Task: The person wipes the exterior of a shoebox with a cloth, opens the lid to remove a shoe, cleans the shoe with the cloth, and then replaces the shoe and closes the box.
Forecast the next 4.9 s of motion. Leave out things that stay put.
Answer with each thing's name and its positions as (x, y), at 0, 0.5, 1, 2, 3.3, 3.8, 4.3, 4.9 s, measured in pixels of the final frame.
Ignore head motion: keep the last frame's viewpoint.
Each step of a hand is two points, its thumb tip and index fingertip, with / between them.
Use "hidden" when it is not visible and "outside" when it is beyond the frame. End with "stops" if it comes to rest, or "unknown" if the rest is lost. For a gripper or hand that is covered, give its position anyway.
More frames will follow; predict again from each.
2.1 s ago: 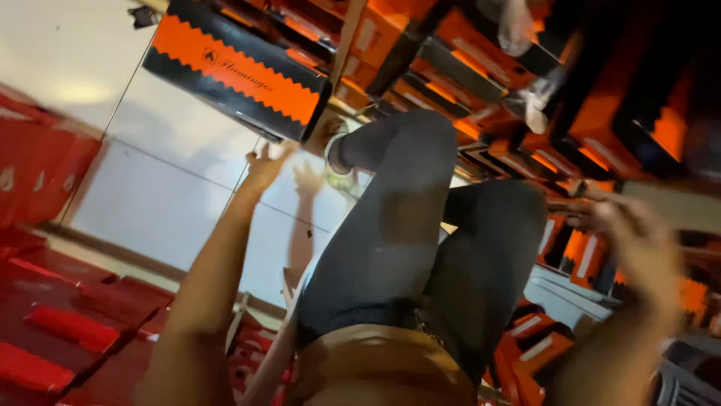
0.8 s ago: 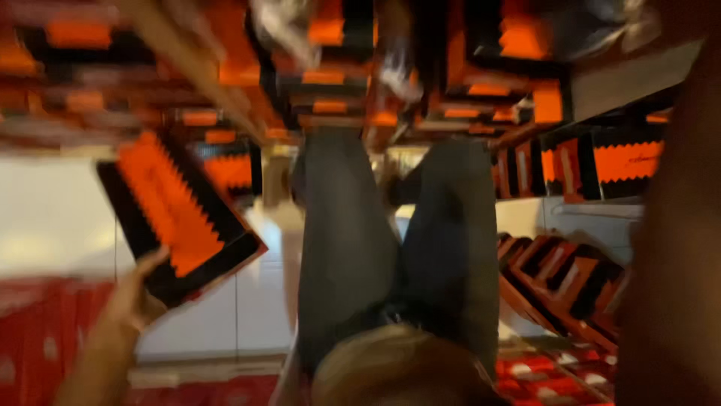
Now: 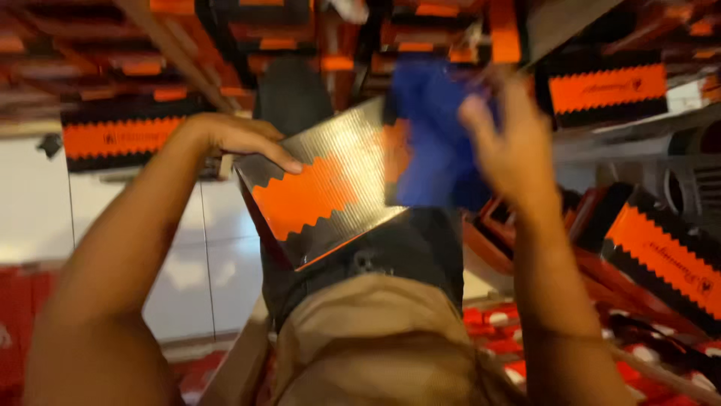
orange and black shoebox: (338, 180) (372, 150) (343, 169) (373, 137) (406, 124) (414, 148) (397, 136) (411, 135)
blue cloth: (437, 135) (276, 228) (417, 142) (471, 116) (447, 109) (548, 107) (444, 129) (322, 155)
left hand: (302, 180)/(295, 176) (228, 83)/(285, 127) (277, 152)/(281, 158) (347, 210)/(279, 112) (346, 217)/(288, 133) (358, 230)/(315, 153) (330, 216)/(342, 209) (272, 105)/(283, 91)
right hand: (469, 107)/(489, 70) (238, 208)/(229, 151) (412, 127)/(436, 84) (423, 126)/(457, 81) (329, 151)/(333, 102) (536, 97)/(539, 96) unknown

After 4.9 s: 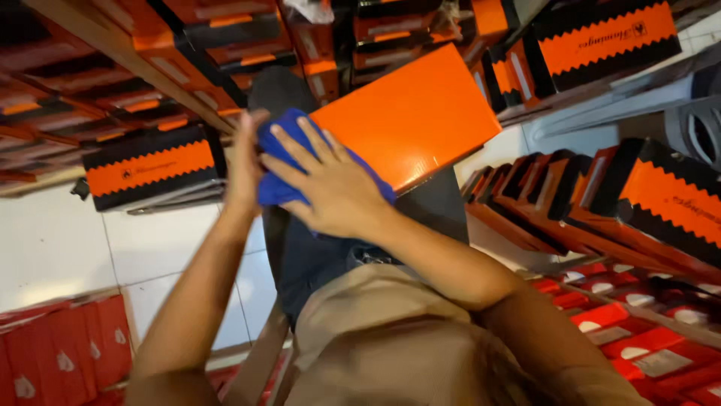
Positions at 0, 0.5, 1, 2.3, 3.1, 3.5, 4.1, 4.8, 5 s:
orange and black shoebox: (389, 126) (371, 143) (397, 146) (399, 151) (351, 208) (387, 193) (438, 191) (470, 172) (396, 153)
blue cloth: (304, 160) (468, 128) (512, 98) (509, 95) (444, 147) (589, 228) (517, 111) (643, 150) (543, 94)
left hand: (248, 121)/(262, 105) (309, 166)/(256, 147) (345, 222)/(269, 146) (283, 171)/(334, 173) (338, 262)/(289, 158) (356, 252)/(356, 165) (451, 241)/(381, 131) (403, 209)/(378, 136) (372, 206)/(364, 129)
right hand: (292, 207)/(271, 155) (469, 79)/(486, 62) (520, 63)/(560, 25) (527, 74)/(522, 62) (436, 239)/(435, 146) (467, 194)/(456, 248) (502, 206)/(518, 118) (611, 188)/(653, 161) (527, 139)/(545, 82)

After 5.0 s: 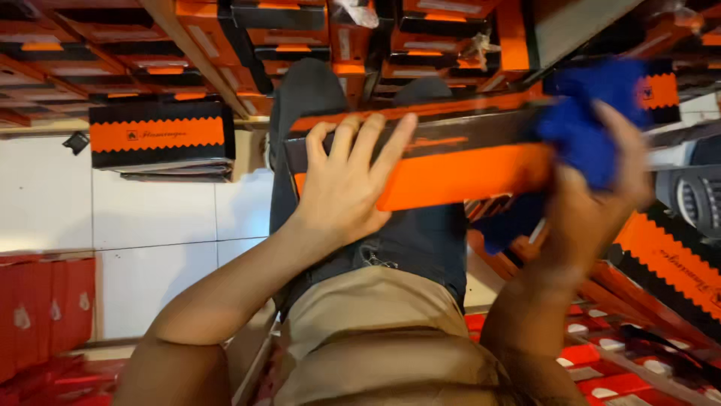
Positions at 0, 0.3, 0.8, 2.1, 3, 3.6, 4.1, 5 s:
orange and black shoebox: (434, 156) (388, 133) (432, 117) (400, 133) (396, 138) (399, 138) (384, 179) (388, 179)
blue cloth: (586, 124) (469, 95) (389, 122) (611, 187) (377, 162) (499, 147) (501, 182) (533, 153)
left hand: (394, 205)/(411, 126) (350, 199)/(350, 102) (345, 184)/(284, 79) (332, 213)/(363, 206) (342, 211)/(362, 204) (354, 216)/(368, 184) (271, 42)/(238, 7) (305, 94)/(309, 69)
right hand: (561, 163)/(591, 113) (473, 93)/(482, 52) (321, 146)/(320, 95) (609, 207)/(575, 217) (342, 142)/(333, 101) (505, 117)/(458, 104) (506, 172)/(500, 172) (579, 130)/(576, 105)

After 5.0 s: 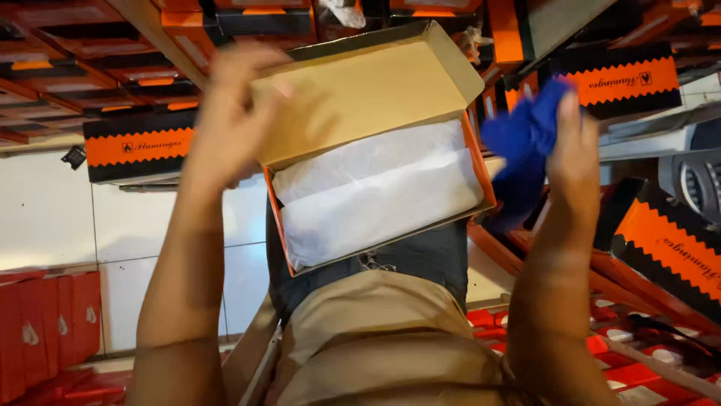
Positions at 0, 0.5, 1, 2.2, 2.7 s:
white tissue paper: (377, 194) (377, 194) (394, 184) (400, 238) (401, 232)
left hand: (287, 99)/(290, 73) (362, 227)/(365, 181) (354, 213)/(326, 176) (402, 346)/(380, 306) (375, 311)/(361, 281)

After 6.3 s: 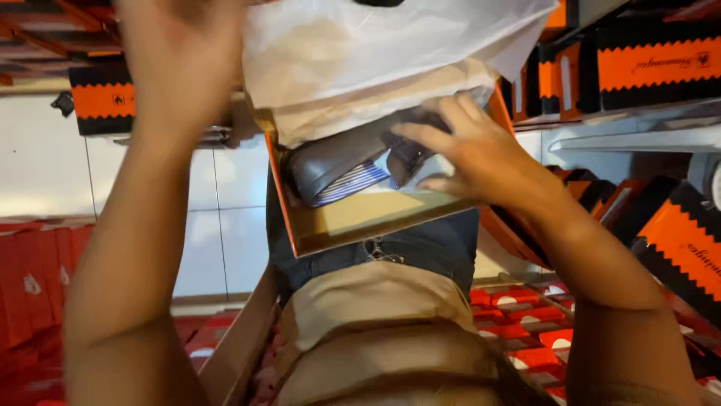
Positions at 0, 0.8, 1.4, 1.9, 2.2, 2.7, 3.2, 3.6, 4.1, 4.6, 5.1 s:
dark brown loafer: (372, 156) (368, 153) (414, 101) (425, 87) (439, 75) (501, 35) (429, 61) (438, 175) (417, 194) (409, 180) (404, 193)
white tissue paper: (389, 62) (407, 48) (388, 39) outside (379, 49) (424, 206) (402, 210) (432, 228) (422, 212) (406, 216) (404, 219)
left hand: (299, 51)/(285, 35) (353, 273)/(316, 226) (350, 199)/(330, 175) (327, 111)/(319, 110) (352, 143)/(348, 139) (408, 110)/(421, 61) (387, 352)/(381, 335) outside/(437, 364) (359, 113)/(337, 44) (295, 116)/(308, 97) (318, 131)/(305, 77)
right hand: (427, 192)/(401, 138) (420, 194)/(393, 121) (473, 167)/(450, 65) (474, 157)/(448, 60) (502, 148)/(466, 46) (577, 108)/outside (512, 126)/(475, 22) (501, 200)/(432, 150) (467, 203)/(403, 177) (465, 190)/(404, 162) (438, 187)/(392, 183)

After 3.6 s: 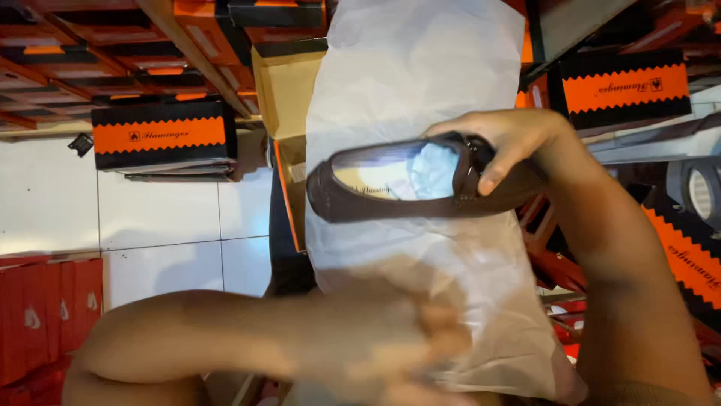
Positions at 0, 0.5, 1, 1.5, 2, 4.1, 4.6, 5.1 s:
blue cloth: hidden hidden (445, 16) (445, 16) (445, 16) (445, 16) outside hidden
dark brown loafer: hidden hidden hidden hidden hidden (331, 100) (328, 73) (333, 70)
dark brown loafer: (426, 178) (409, 198) (401, 184) (398, 198) (391, 205) stops
white tissue paper: (422, 220) (416, 221) (401, 221) (399, 223) (396, 227) (401, 246) stops
left hand: (451, 391)/(436, 352) (355, 132)/(334, 76) (299, 135)/(309, 119) (319, 147)/(307, 102) (321, 141)/(320, 118) (331, 120)/(329, 65) (323, 110)/(291, 34) (332, 96)/(309, 9)
right hand: (484, 198)/(421, 161) (454, 203)/(397, 187) (451, 191)/(396, 172) (428, 192)/(387, 193) (427, 210)/(388, 174) (384, 71)/(379, 39) outside unknown

